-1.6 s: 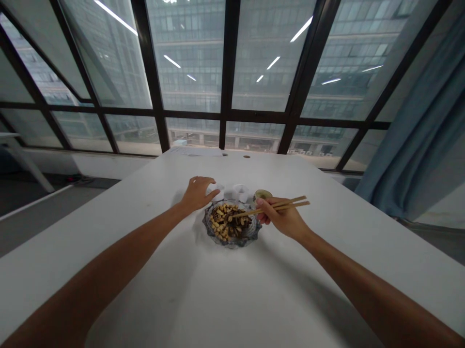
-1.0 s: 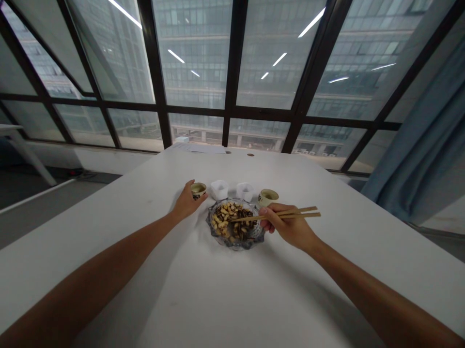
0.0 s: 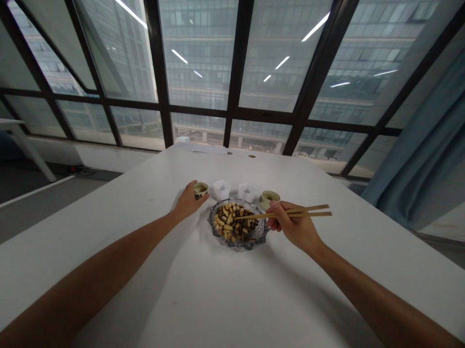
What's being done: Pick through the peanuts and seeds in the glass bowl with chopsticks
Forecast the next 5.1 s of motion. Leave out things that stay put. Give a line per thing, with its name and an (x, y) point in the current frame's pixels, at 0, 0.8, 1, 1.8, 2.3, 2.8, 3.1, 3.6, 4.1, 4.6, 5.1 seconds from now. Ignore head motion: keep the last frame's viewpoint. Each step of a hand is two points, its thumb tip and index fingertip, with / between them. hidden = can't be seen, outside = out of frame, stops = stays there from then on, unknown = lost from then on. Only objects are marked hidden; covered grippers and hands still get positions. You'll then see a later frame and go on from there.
pair of wooden chopsticks: (283, 214) (292, 210) (289, 213) (287, 204) (288, 204) (289, 228) (297, 215) (301, 199) (302, 197) (313, 194) (322, 195)
left hand: (207, 195)/(197, 181) (208, 195)/(195, 182) (209, 195)/(197, 184) (207, 199)/(199, 183) (206, 199)/(199, 182) (206, 198)/(198, 182) (205, 193)/(194, 183) (224, 192)/(221, 176) (221, 196)/(228, 178) (239, 190)/(233, 176) (244, 196)/(255, 179)
right hand: (270, 201)/(266, 216) (280, 195)/(275, 210) (275, 200)/(272, 216) (289, 185)/(282, 202) (291, 186)/(281, 203) (272, 218)/(273, 229) (281, 202)/(279, 219) (302, 182)/(289, 198) (308, 180)/(293, 195) (319, 177)/(303, 192) (327, 177)/(309, 191)

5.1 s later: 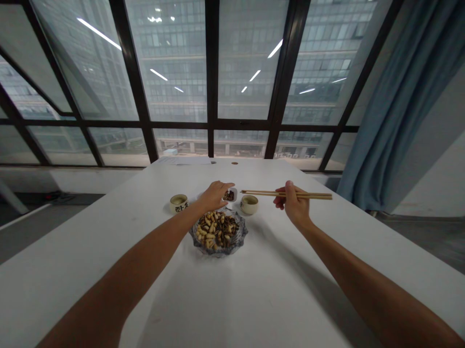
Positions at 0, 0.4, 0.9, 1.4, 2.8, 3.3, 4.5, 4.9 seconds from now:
pair of wooden chopsticks: (286, 194) (272, 200) (263, 211) (267, 204) (262, 207) (263, 218) (267, 206) (259, 224)
left hand: (226, 203)/(234, 186) (230, 204)/(235, 185) (232, 202)/(229, 188) (193, 198)/(188, 189) (189, 206)/(178, 196) (191, 208)/(179, 195) stops
right hand: (286, 178)/(277, 192) (263, 192)/(261, 201) (252, 194)/(257, 216) (254, 193)/(252, 208) (250, 195)/(254, 211) (249, 210)/(257, 222) (256, 194)/(253, 209) (241, 216)/(255, 231)

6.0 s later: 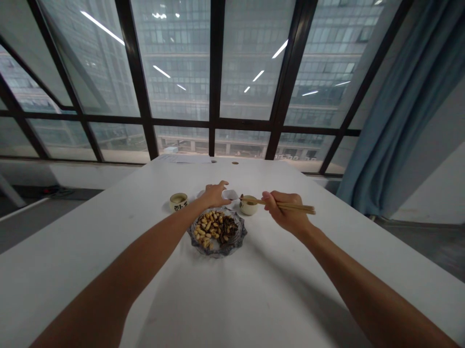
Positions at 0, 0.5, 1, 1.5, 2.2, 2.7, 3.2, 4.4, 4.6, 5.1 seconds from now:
pair of wooden chopsticks: (278, 204) (263, 208) (260, 216) (267, 212) (264, 234) (268, 227) (267, 226) stops
left hand: (229, 202)/(229, 185) (231, 204)/(236, 186) (228, 202)/(225, 187) (191, 198)/(189, 190) (188, 202)/(177, 193) (189, 202)/(179, 193) (189, 202)/(179, 193) (191, 209)/(180, 196) stops
right hand: (264, 193)/(266, 210) (251, 203)/(250, 208) (246, 201)/(251, 221) (258, 200)/(253, 214) (251, 225)/(252, 239) (266, 213)/(259, 223) (265, 214)/(258, 222) (267, 212)/(260, 221) stops

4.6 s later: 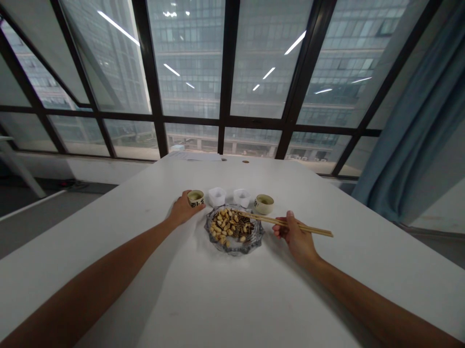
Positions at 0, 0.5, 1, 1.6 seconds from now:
pair of wooden chopsticks: (285, 222) (286, 223) (287, 230) (287, 235)
right hand: (288, 211)/(277, 220) (290, 211)/(278, 220) (283, 217)/(274, 225) (278, 226)/(270, 231)

